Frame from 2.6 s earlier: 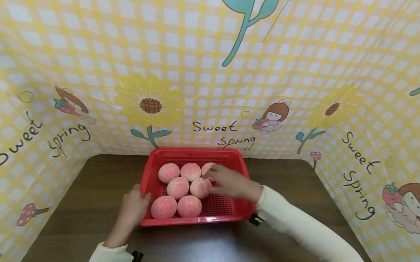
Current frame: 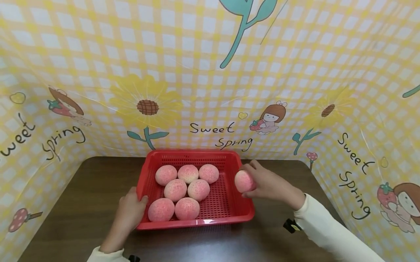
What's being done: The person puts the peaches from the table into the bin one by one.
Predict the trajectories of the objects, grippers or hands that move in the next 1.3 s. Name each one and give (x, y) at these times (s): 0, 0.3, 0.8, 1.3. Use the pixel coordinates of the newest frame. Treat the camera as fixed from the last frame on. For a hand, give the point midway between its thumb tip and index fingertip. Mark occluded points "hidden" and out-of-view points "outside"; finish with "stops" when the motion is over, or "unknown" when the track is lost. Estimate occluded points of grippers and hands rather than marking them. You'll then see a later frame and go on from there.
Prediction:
pink peach: (245, 181) (225, 190) (210, 207) hidden
right hand: (232, 183) (213, 190) (199, 208) unknown

